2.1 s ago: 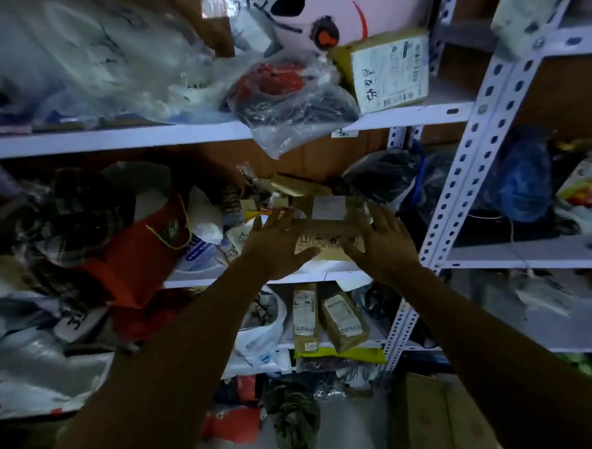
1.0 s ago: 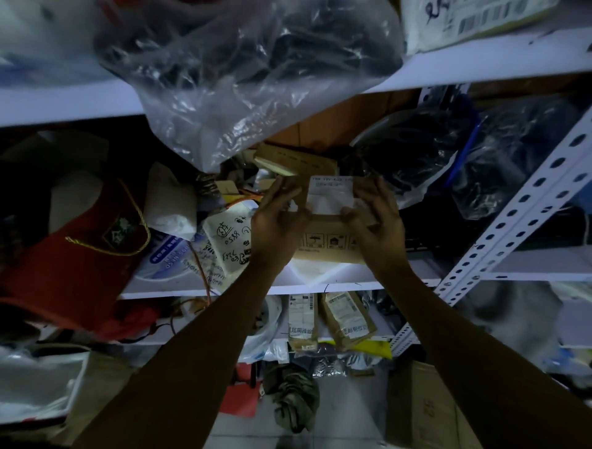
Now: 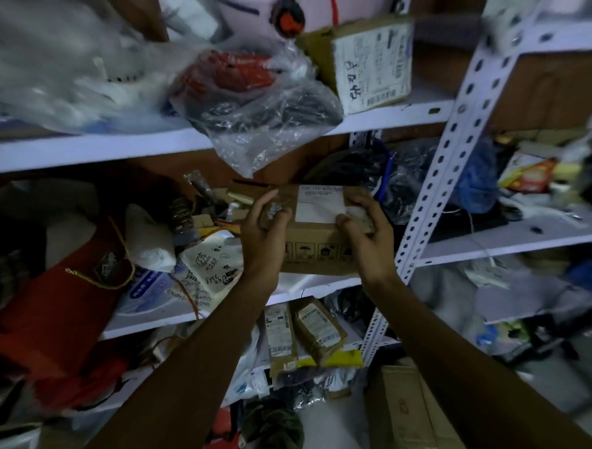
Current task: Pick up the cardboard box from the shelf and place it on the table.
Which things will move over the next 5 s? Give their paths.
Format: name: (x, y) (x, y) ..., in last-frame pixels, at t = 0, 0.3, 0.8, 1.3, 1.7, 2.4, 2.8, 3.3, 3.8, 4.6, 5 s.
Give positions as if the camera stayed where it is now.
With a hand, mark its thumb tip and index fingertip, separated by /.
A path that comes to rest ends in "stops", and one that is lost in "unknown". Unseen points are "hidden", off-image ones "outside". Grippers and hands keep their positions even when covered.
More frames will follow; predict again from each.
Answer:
cardboard box with clear tape and printed handling symbols: (319, 229) (347, 249) outside hidden hidden hidden hidden hidden hidden hidden hidden
left hand: (284, 210)/(281, 190) (319, 220)/(321, 199) outside unknown
right hand: (340, 217)/(346, 199) (375, 241)/(386, 222) outside unknown

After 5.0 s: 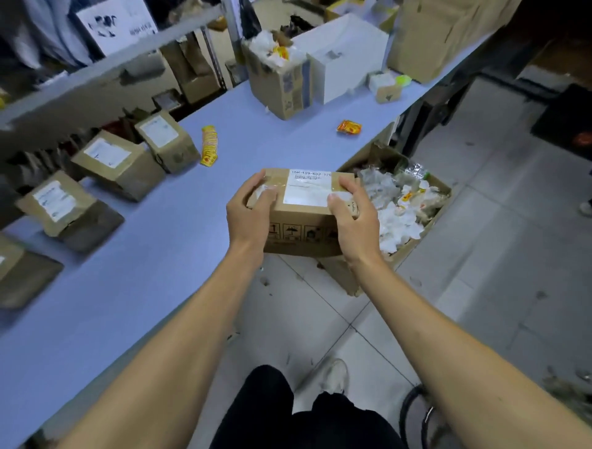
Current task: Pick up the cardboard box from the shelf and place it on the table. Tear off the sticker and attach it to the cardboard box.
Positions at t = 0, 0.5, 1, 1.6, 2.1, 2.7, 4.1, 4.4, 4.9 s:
cardboard box with clear tape and printed handling symbols: (305, 211) (258, 163) (219, 156) (212, 158) (198, 176) stops
yellow and red fragile sticker: hidden hidden hidden hidden hidden (205, 150) (184, 129) (171, 126) (155, 114)
left hand: (271, 189)/(267, 173) (225, 146)/(215, 135) (188, 146)/(179, 142) (195, 156)/(176, 152) (181, 174)/(163, 172) (193, 156)/(183, 157) (183, 123)/(182, 122) (171, 121)/(168, 119) (170, 110)/(161, 107)
right hand: (332, 195)/(336, 179) (269, 144)/(273, 130) (223, 132)/(225, 122) (220, 149)/(216, 132) (203, 167)/(199, 149) (217, 147)/(215, 145) (186, 123)/(183, 122) (183, 119)/(180, 116) (169, 105)/(166, 103)

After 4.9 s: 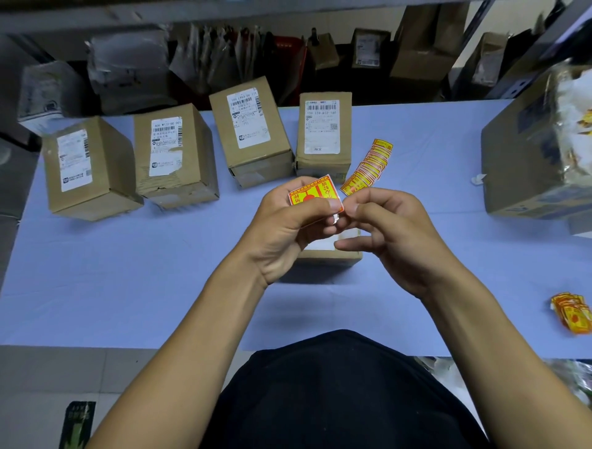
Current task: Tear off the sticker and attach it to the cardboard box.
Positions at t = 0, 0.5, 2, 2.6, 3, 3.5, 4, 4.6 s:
yellow and red fragile sticker: (315, 195) (320, 195) (344, 188) (358, 190) (327, 201) (326, 204) (330, 213) (330, 214)
white sticker backing paper: hidden hidden hidden hidden (362, 209) (392, 266) (366, 208) (392, 247)
left hand: (340, 206)/(332, 197) (349, 210)/(341, 187) (361, 200)/(341, 186) (353, 202)/(357, 201) (311, 204)/(310, 203) (305, 206)/(309, 211) (310, 213)/(316, 216) (309, 213)/(315, 217)
right hand: (344, 207)/(340, 215) (345, 208)/(336, 216) (364, 204)/(361, 213) (364, 200)/(361, 213) (382, 213)/(375, 220) (400, 263)/(394, 272) (355, 229)/(357, 227) (393, 260)/(397, 262)

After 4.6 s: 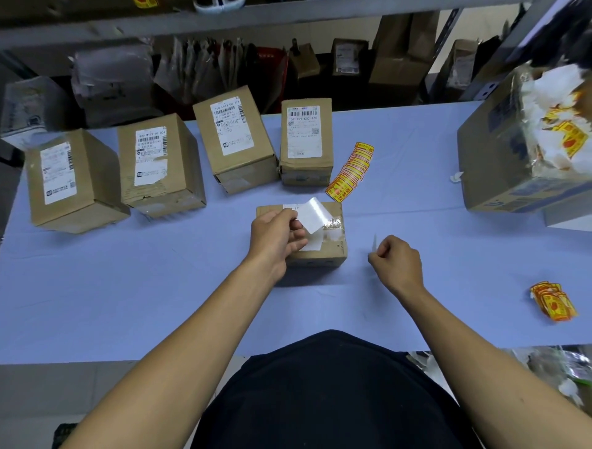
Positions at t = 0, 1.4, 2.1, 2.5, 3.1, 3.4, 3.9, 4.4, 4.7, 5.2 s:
cardboard box with clear tape and printed handling symbols: (302, 235) (302, 235) (302, 235) (302, 235) (302, 235) (304, 229) (315, 216) (426, 175) (433, 176) (428, 178)
yellow and red fragile sticker: (313, 215) (332, 236) (334, 241) (333, 243) (331, 241) (332, 243) (348, 232) (451, 192) (457, 191) (458, 188)
white sticker backing paper: (375, 244) (353, 253) stops
left hand: (292, 215)/(298, 218) (322, 235)/(320, 235) (318, 236)/(315, 246) (317, 238)/(312, 247) (304, 243)/(293, 211) (290, 232)/(276, 201) (290, 206)/(281, 198) (394, 163)/(389, 157) (408, 161)/(397, 158) (411, 158)/(387, 154)
right hand: (377, 257)/(381, 259) (337, 233)/(340, 234) (341, 241)/(355, 237) (342, 243)/(357, 246) (318, 226)/(333, 216) (324, 241)/(342, 222) (334, 208)/(342, 196) (446, 170)/(445, 161) (455, 170)/(449, 167) (455, 164)/(465, 161)

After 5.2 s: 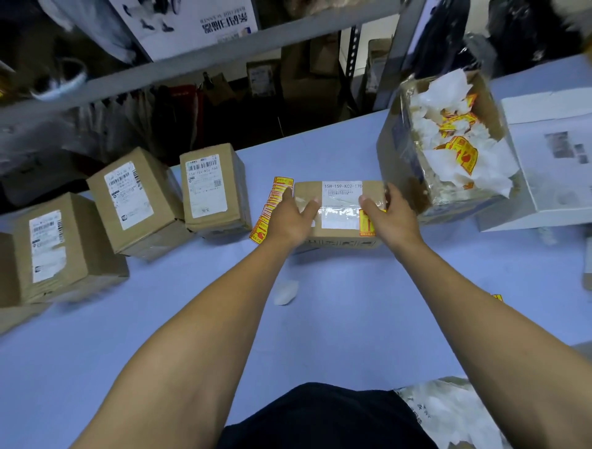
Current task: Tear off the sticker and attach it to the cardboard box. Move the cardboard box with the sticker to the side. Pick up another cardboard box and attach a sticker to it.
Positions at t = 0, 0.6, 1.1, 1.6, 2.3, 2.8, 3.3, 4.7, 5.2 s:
small cardboard box with white shipping label: (215, 192) (215, 192) (215, 192) (217, 189) (212, 248) (213, 301) (205, 298) stops
left hand: (317, 198)/(299, 192) (221, 215)/(209, 183) (206, 185)/(189, 155) (202, 158)/(204, 173) (197, 216)/(205, 221) (190, 274)/(190, 280) (182, 273)/(184, 273) (199, 276)/(183, 251) (199, 275)/(183, 250)
right hand: (362, 197)/(378, 186) (258, 203)/(263, 167) (224, 184)/(230, 153) (217, 161)/(223, 163) (215, 216)/(214, 212) (211, 270)/(225, 258) (208, 265)/(221, 254) (265, 250)/(269, 250) (261, 261)/(265, 260)

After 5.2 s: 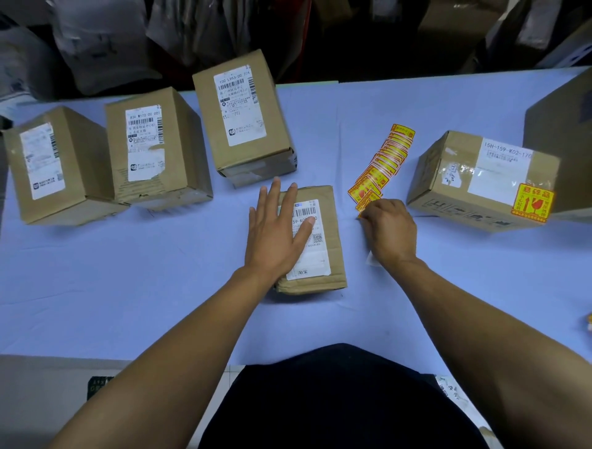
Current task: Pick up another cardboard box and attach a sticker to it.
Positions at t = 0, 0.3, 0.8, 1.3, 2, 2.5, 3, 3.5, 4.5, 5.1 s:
yellow and red fragile sticker: (368, 198) (360, 216) (321, 237) (314, 262) (294, 254) (288, 252) (287, 249) (296, 251) (319, 257) (313, 259)
white sticker backing paper: hidden hidden hidden hidden hidden hidden hidden hidden (357, 256) (382, 266)
left hand: (309, 216)/(291, 184) (314, 211)/(310, 189) (316, 234)/(310, 228) (310, 249)/(314, 248) (312, 255)/(315, 251) (308, 254)/(311, 246) (309, 256)/(308, 248) (318, 259)/(311, 243) (296, 246)/(305, 253) (289, 249)/(296, 254)
right hand: (367, 217)/(368, 216) (367, 213)/(358, 205) (361, 247)/(338, 227) (324, 258)/(321, 260) (321, 259)/(317, 265) (318, 262)/(312, 274) (319, 262)/(314, 272) (325, 261)/(317, 277) (381, 262)/(374, 274) (387, 271)/(389, 254)

